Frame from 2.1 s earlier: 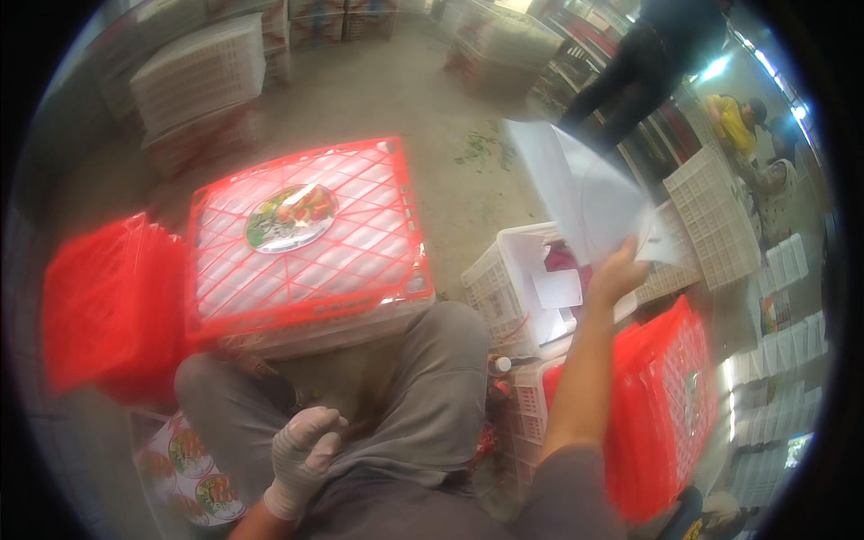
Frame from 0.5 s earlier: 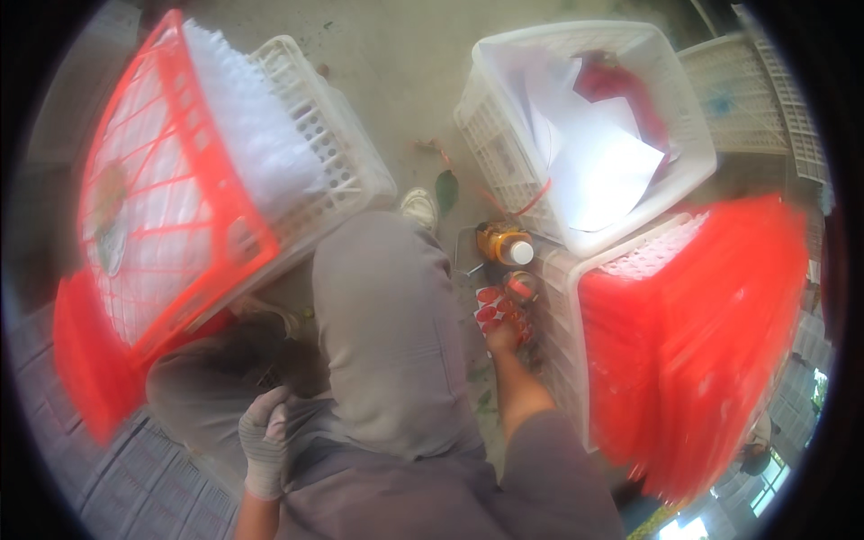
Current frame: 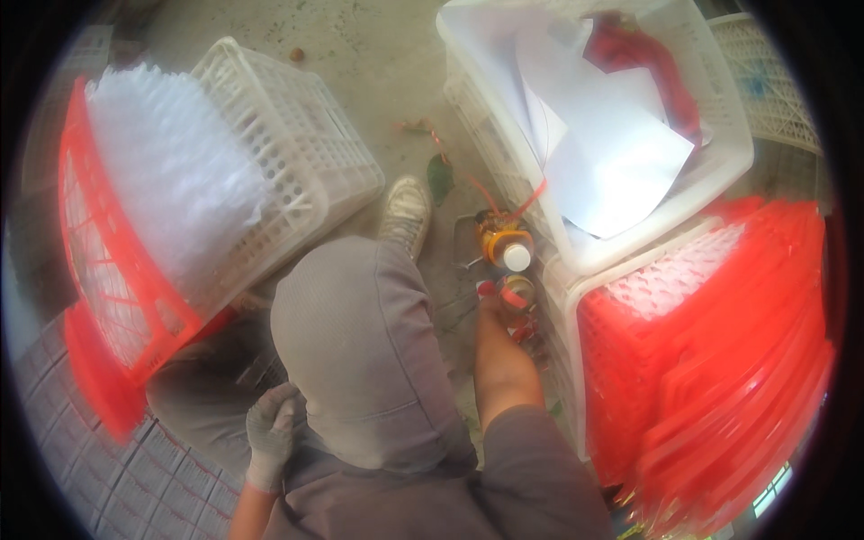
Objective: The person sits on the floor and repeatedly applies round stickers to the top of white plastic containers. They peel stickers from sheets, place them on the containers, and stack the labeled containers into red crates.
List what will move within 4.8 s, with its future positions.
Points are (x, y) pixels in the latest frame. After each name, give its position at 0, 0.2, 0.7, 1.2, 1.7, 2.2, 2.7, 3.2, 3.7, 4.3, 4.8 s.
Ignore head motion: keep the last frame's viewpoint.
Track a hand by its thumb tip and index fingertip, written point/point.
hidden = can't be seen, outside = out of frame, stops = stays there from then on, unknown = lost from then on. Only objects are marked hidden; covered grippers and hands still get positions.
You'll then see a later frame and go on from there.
sheet of small red stickers: (502, 308) (501, 308) (353, 483) outside (165, 527) (148, 493) (142, 492) (148, 495) (151, 496) (132, 486) (108, 496)
small red oval sticker: hidden hidden (314, 392) (215, 443) (190, 423) (183, 402) (188, 415) (195, 417) (199, 415) (108, 208) (72, 274)
small red oval sticker: hidden hidden (402, 328) (286, 398) hidden hidden hidden hidden hidden (242, 375) (169, 344)
left hand: (290, 408)/(297, 390) (298, 408)/(298, 388) (312, 477)/(332, 443) (238, 456)/(254, 440) (223, 411)/(232, 395) (213, 407)/(227, 393) (225, 404)/(221, 388) (230, 406)/(223, 394) (233, 407)/(226, 395) (216, 401)/(215, 392) (171, 411)/(173, 388)
right hand: (495, 283)/(511, 291) (508, 303)/(524, 305) (408, 480)/(398, 469) (272, 422)/(262, 379) (223, 422)/(197, 414) (220, 384)/(215, 368) (218, 402)/(202, 392) (224, 404)/(218, 392) (225, 397)/(228, 389) (134, 205)/(129, 184) (175, 395)/(173, 372)

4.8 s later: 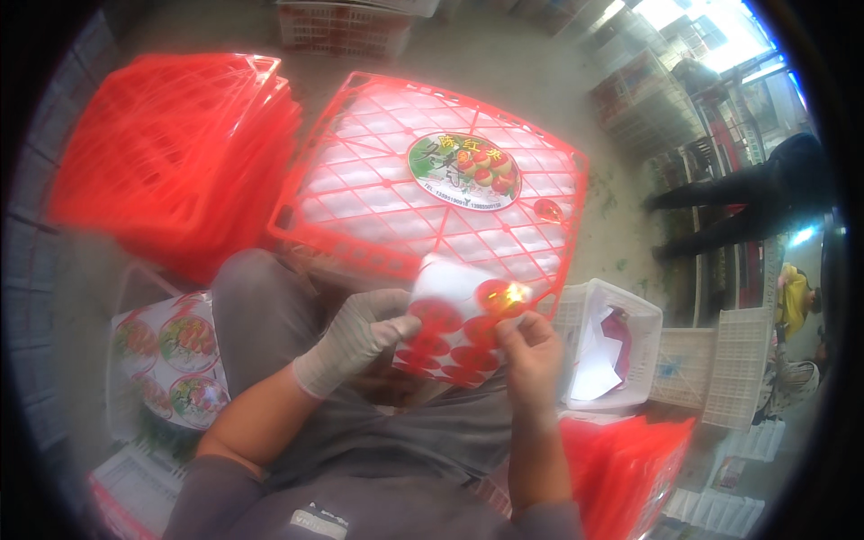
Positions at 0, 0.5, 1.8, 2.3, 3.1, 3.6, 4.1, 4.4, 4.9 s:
sheet of small red stickers: (459, 324) (430, 353) (426, 393) (423, 396) (325, 226) (326, 216) (402, 268) (437, 302) (445, 328)
red plastic crate lid: (443, 186) (443, 186) (443, 186) (443, 186) (449, 180) (520, 165) (740, 460) (642, 491) (638, 495)
small red oval sticker: (547, 211) (547, 211) (547, 211) (547, 210) (548, 208) (642, 253) hidden hidden hidden
small red oval sticker: (502, 297) (437, 321) hidden (383, 152) (371, 142) (377, 103) hidden hidden hidden
small red oval sticker: hidden hidden hidden hidden (351, 186) (357, 145) (447, 213) (478, 274) (484, 302)
left hand: (418, 321)/(436, 309) (423, 350)/(434, 337) (431, 386)/(442, 372) (424, 385)/(438, 372) (286, 196)/(296, 198) (253, 236)/(260, 212) (353, 240)/(384, 231) (404, 281)/(407, 294) (414, 309)/(417, 314)
right hand: (501, 325)/(500, 312) (441, 345)/(449, 327) (356, 186)/(368, 150) (497, 209)/(554, 203) (552, 270)/(550, 262) (602, 310)/(613, 292) outside outside outside

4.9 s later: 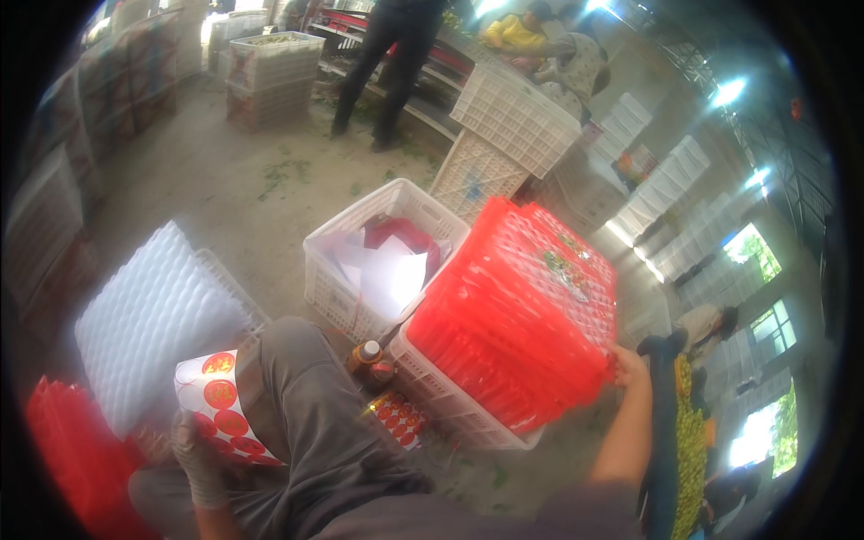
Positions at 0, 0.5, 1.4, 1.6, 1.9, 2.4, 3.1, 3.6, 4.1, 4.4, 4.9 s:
sheet of small red stickers: (221, 405) (226, 409) (231, 410) (233, 409) (257, 396) (358, 363) (359, 370) (345, 330) (471, 299) (469, 296) (459, 295)
red plastic crate lid: (556, 281) (555, 282) (556, 272) (560, 263) (578, 230) (636, 182) (567, 246) (565, 247) (578, 243) stops
bunch of red crate lids: (537, 300) (539, 300) (538, 297) (540, 288) (561, 258) (622, 196) (558, 258) (554, 261) (567, 255) stops
small red oval sticker: (219, 364) (226, 366) (231, 367) (235, 365) (265, 357) (373, 335) (373, 338) (356, 304) (495, 273) (496, 267) (488, 259)
left hand: (191, 417)/(201, 417) (192, 413)/(207, 424) (202, 416)/(214, 427) (203, 415)/(214, 425) (228, 399)/(234, 408) (325, 344)/(329, 368) (334, 350)/(333, 358) (321, 326)/(331, 320) (451, 268)/(452, 279) (453, 269)/(452, 277) (439, 264)/(442, 273)
right hand: (606, 338)/(599, 350) (602, 342)/(591, 363) (623, 327)/(607, 330) (630, 324)/(618, 324) (652, 315)/(642, 308) (676, 289)/(666, 277) (604, 301)/(600, 301) (611, 295)/(621, 302) (589, 351)/(587, 344) (588, 357)/(574, 358) (595, 356)/(581, 358)

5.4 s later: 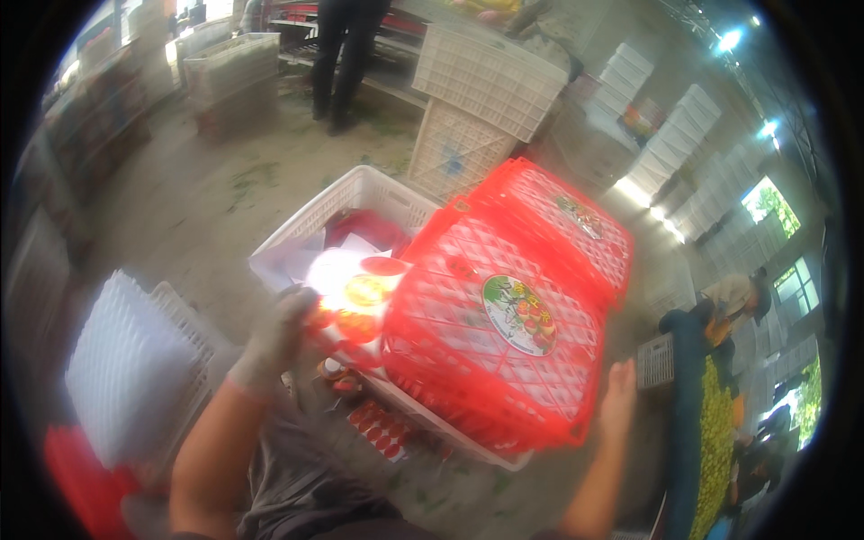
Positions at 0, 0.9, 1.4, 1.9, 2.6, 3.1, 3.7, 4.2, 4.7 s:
sheet of small red stickers: (355, 305) (191, 522) (199, 521) (201, 523) (195, 520) (153, 458) (156, 476) (169, 488) (179, 488)
red plastic crate lid: hidden hidden hidden (82, 380) (107, 376) stops
small red oval sticker: (383, 266) (164, 492) (173, 493) (181, 494) (180, 489) (124, 420) (140, 470) (150, 476) (162, 472)
small red oval sticker: hidden (189, 511) (200, 511) (204, 515) (198, 511) (149, 436) hidden hidden hidden
left hand: (308, 289)/(324, 297) (171, 523)/(190, 519) (183, 520)/(200, 517) (178, 519)/(199, 517) (173, 518)/(193, 522) (148, 476)/(158, 471) (159, 484)/(163, 478) (168, 484)/(165, 477) (173, 480)/(165, 472)

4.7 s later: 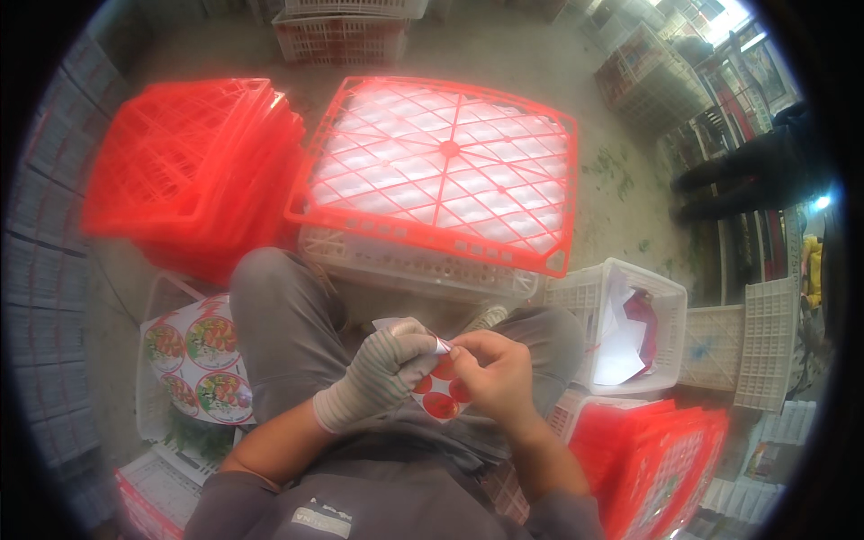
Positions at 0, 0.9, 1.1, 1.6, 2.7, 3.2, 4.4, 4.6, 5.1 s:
sheet of small red stickers: (432, 371) (442, 319) (457, 329) (424, 338) (404, 338) (319, 392) (302, 403) stops
sheet of large fruit labels: (200, 359) (200, 359) (200, 359) (200, 359) (200, 359) (200, 359) (193, 340) (182, 344) (191, 351)
small red oval sticker: (444, 347) (538, 178) stops
small red oval sticker: hidden (463, 286) (485, 287) (429, 343) (427, 218) (364, 147) (369, 138) stops
left hand: (437, 359)/(443, 348) (413, 325)/(427, 315) (420, 332)/(435, 319) (423, 359)/(434, 361) (364, 373)/(384, 351) (268, 410)/(286, 388) (206, 352)/(198, 333) (208, 356)/(202, 342) (221, 363)/(221, 353)
right hand: (454, 351)/(449, 348) (524, 299)/(526, 283) (502, 326)/(505, 300) (441, 366)/(445, 346) (427, 221)/(427, 220) (361, 176)/(366, 156) (605, 425)/(609, 418) (593, 424)/(595, 417) (565, 407)/(566, 400)

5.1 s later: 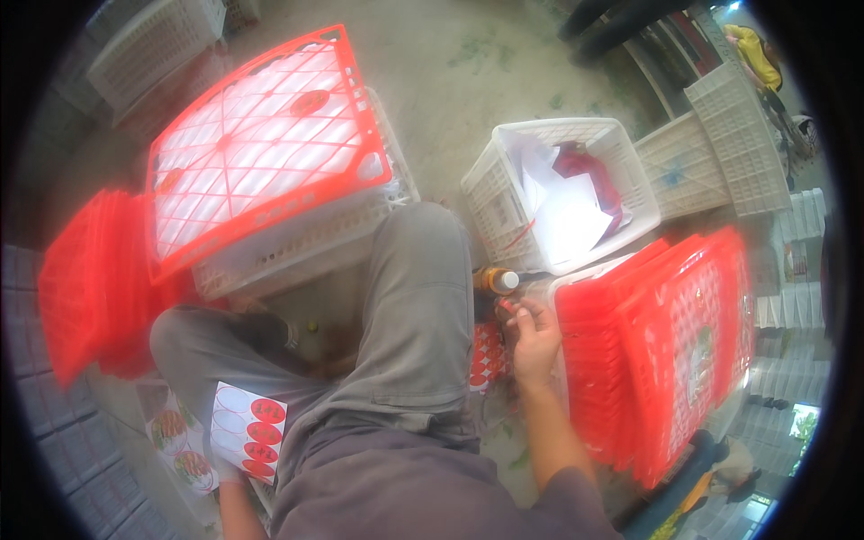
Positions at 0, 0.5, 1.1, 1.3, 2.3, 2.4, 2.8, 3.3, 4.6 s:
sheet of large fruit labels: (189, 429) (189, 435) (281, 317) (431, 327) (400, 337) (404, 339) (398, 333) (414, 317) (401, 332)
large oval fruit label: hidden hidden (197, 253) (383, 284) (404, 307) (410, 309) (403, 303) (384, 97) (245, 141)
left hand: (217, 426)/(214, 418) (188, 445)/(185, 447) (391, 465)/(391, 418) (326, 346)/(275, 301) (393, 385)/(404, 358) (398, 386)/(411, 360) (382, 379)/(399, 346) (353, 350)/(369, 342) (364, 350)/(381, 345)
right hand: (520, 309)/(518, 300) (502, 307)/(498, 300) (426, 368)/(412, 327) (523, 312)/(517, 293) (414, 375)/(411, 360) (422, 379)/(418, 366) (418, 363)/(413, 350) (409, 91)/(413, 89) (283, 123)/(319, 81)

